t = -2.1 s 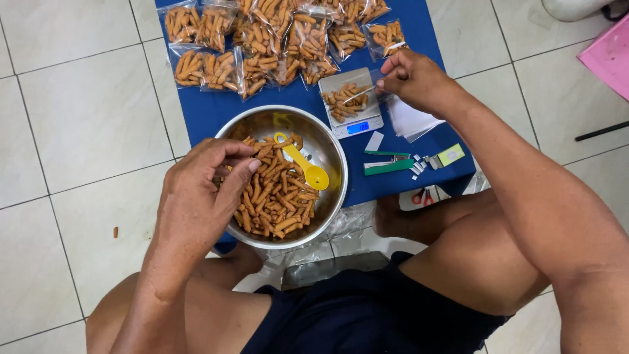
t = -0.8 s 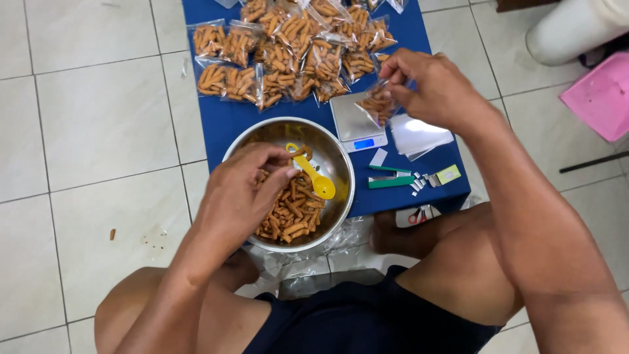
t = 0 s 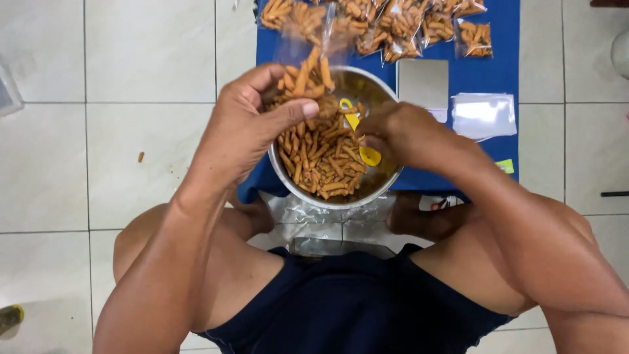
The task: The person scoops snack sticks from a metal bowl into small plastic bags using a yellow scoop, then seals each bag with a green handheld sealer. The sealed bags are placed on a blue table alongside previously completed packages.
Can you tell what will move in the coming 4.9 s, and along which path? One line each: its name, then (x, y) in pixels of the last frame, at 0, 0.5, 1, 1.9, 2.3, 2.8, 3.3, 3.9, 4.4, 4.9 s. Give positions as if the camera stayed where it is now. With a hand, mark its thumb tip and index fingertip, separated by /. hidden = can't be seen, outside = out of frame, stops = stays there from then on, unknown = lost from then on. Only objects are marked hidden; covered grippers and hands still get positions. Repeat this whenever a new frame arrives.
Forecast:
small clear bag of snack sticks: (308, 77) (319, 95) (339, 125) (358, 125) (355, 125) (357, 133) (355, 137) (354, 137) (350, 123) (343, 123)
left hand: (318, 106)/(312, 83) (323, 127)/(320, 106) (343, 153)/(343, 114) (363, 148)/(364, 121) (360, 145)/(362, 120) (349, 149)/(356, 123) (348, 145)/(357, 123) (355, 153)/(356, 128) (356, 140)/(361, 109) (357, 139)/(362, 114)
right hand: (364, 143)/(359, 139) (336, 144)/(346, 132) (356, 133)/(359, 130) (401, 123)/(386, 98) (382, 131)/(380, 113) (415, 105)/(395, 104) (392, 134)/(388, 129) (391, 124)/(393, 111) (398, 100)/(364, 101) (367, 120)/(352, 104)

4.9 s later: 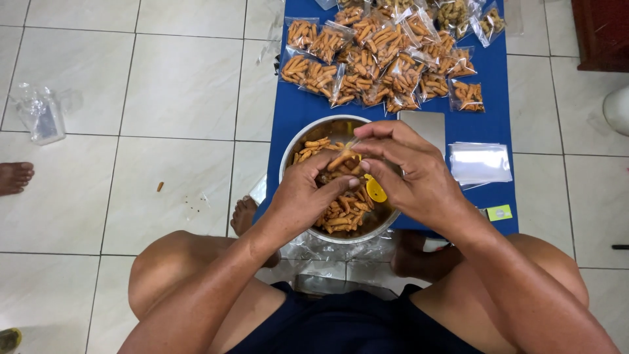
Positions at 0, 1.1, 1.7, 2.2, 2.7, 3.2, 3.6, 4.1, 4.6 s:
small clear bag of snack sticks: (344, 163) (351, 175) (362, 159) (352, 166) (359, 179) (358, 175) (356, 181) (368, 195) (363, 177)
left hand: (356, 177)/(361, 156) (367, 184)/(368, 164) (365, 166)/(367, 140) (341, 145)/(349, 146) (354, 157)/(355, 150) (349, 150)/(356, 149) (349, 147)/(355, 143) (354, 160)/(365, 159) (355, 157)/(359, 136)
right hand: (364, 161)/(352, 148) (359, 160)/(352, 160) (389, 142)/(380, 143) (364, 168)/(364, 136) (372, 149)/(366, 150) (376, 150)/(363, 158) (374, 151)/(362, 156) (391, 161)/(380, 160) (386, 159)/(382, 140)

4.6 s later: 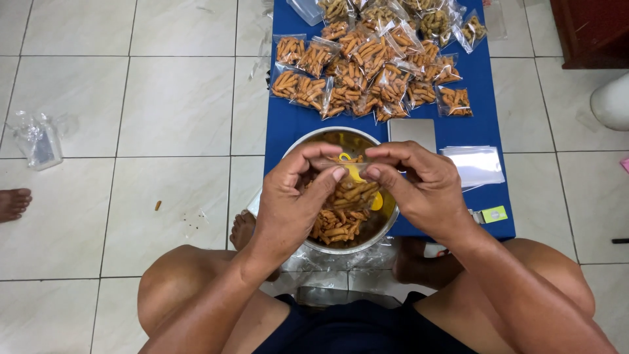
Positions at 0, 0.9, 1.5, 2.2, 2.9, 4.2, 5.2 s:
small clear bag of snack sticks: (352, 189) (353, 200) (355, 200) (353, 188) (349, 189) (360, 205) (356, 227)
green handheld stapler (sealer): hidden hidden hidden hidden hidden (432, 201) (383, 224)
left hand: (343, 170)/(346, 149) (344, 170)/(350, 166) (330, 171)/(344, 169) (337, 167)/(338, 158) (346, 167)/(350, 165) (362, 186)/(362, 194) (359, 208)/(356, 216)
right hand: (374, 170)/(369, 152) (373, 165)/(366, 167) (379, 169)/(370, 166) (384, 168)/(367, 147) (378, 172)/(374, 175) (440, 221)/(421, 197) (378, 235)/(374, 225)

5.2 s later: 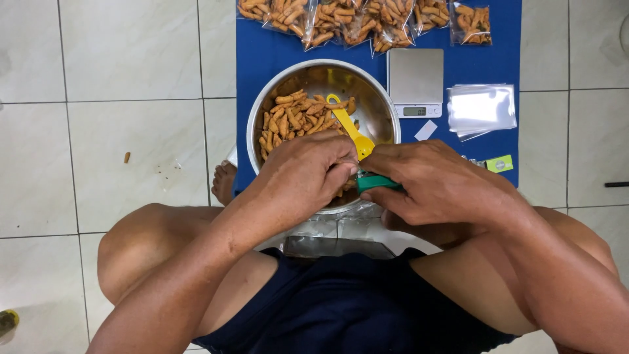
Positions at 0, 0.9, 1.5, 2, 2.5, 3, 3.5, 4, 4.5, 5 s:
small clear bag of snack sticks: (347, 187) (350, 188) (351, 194) (348, 195) (347, 185) (347, 179) (366, 173) (363, 185) (368, 185) (384, 202)
green handheld stapler (sealer): (378, 181) (396, 180) (384, 183) (381, 185) (442, 138) (416, 149) (427, 156) stops
left hand: (351, 164)/(347, 173) (350, 160)/(357, 170) (356, 165)/(356, 174) (362, 165)/(356, 174) (354, 151)/(360, 149) (352, 148)/(361, 143) (366, 138)/(375, 136) (351, 158)/(364, 151) (358, 152)/(363, 156) (372, 162)/(373, 171)
right hand: (372, 194)/(368, 182) (378, 193)/(378, 176) (365, 192)/(380, 185) (365, 192)/(359, 180) (426, 143)/(435, 116) (411, 158)/(418, 126) (390, 154)/(386, 156) (388, 155)/(389, 165) (390, 160)/(390, 167) (379, 166)/(378, 172)

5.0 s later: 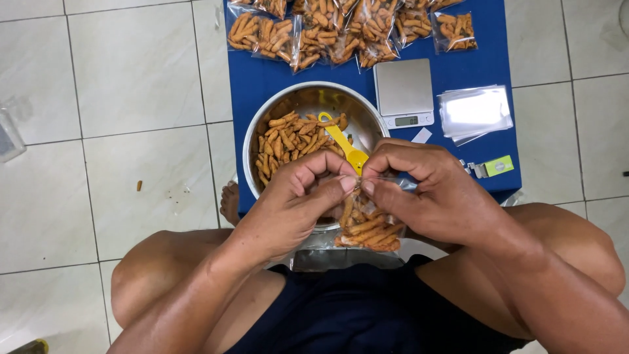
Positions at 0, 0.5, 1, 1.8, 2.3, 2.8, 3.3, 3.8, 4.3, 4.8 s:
small clear bag of snack sticks: (371, 220) (359, 213) (347, 206) (342, 199) (345, 192) (351, 186) (360, 188) (359, 194) (371, 210) (364, 204)
left hand: (355, 183)/(358, 190) (350, 184)/(353, 190) (339, 172)/(341, 178) (340, 167)/(346, 172) (338, 168)/(344, 167) (334, 163)/(345, 164) (342, 171)/(349, 165) (345, 176)/(352, 175) (347, 179)/(351, 185) (347, 177)/(351, 186)
right hand: (363, 185)/(363, 191) (360, 186)/(357, 186) (352, 175)/(347, 171) (349, 162)/(362, 165) (355, 164)/(363, 158) (372, 138)/(380, 138) (370, 170)/(371, 169) (368, 169)/(367, 171) (370, 176)/(366, 181) (364, 179)/(367, 179)

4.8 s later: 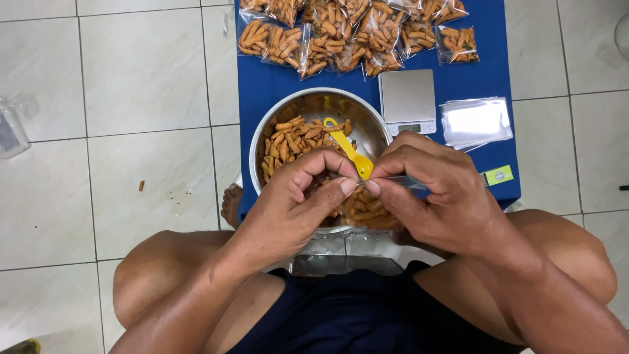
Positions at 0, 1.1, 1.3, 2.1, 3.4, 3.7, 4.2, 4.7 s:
small clear bag of snack sticks: (370, 206) (375, 178) (371, 172) (368, 217) (339, 181) (334, 175) (346, 198) (345, 198)
green handheld stapler (sealer): (411, 176) (411, 176) (411, 176) (411, 176) (411, 176) (415, 171) (432, 187) (462, 166)
left hand: (354, 179)/(357, 187) (360, 208)/(356, 209) (360, 213)/(351, 227) (354, 188)/(361, 193) (316, 160)/(322, 164) (311, 151)/(317, 156) (335, 171)/(343, 178) (328, 167)/(335, 177)
right hand: (370, 182)/(373, 181) (390, 208)/(395, 205) (395, 207)/(397, 205) (370, 190)/(366, 197) (442, 164)/(429, 153) (407, 186)/(413, 156) (436, 203)/(416, 158) (452, 168)/(401, 163)

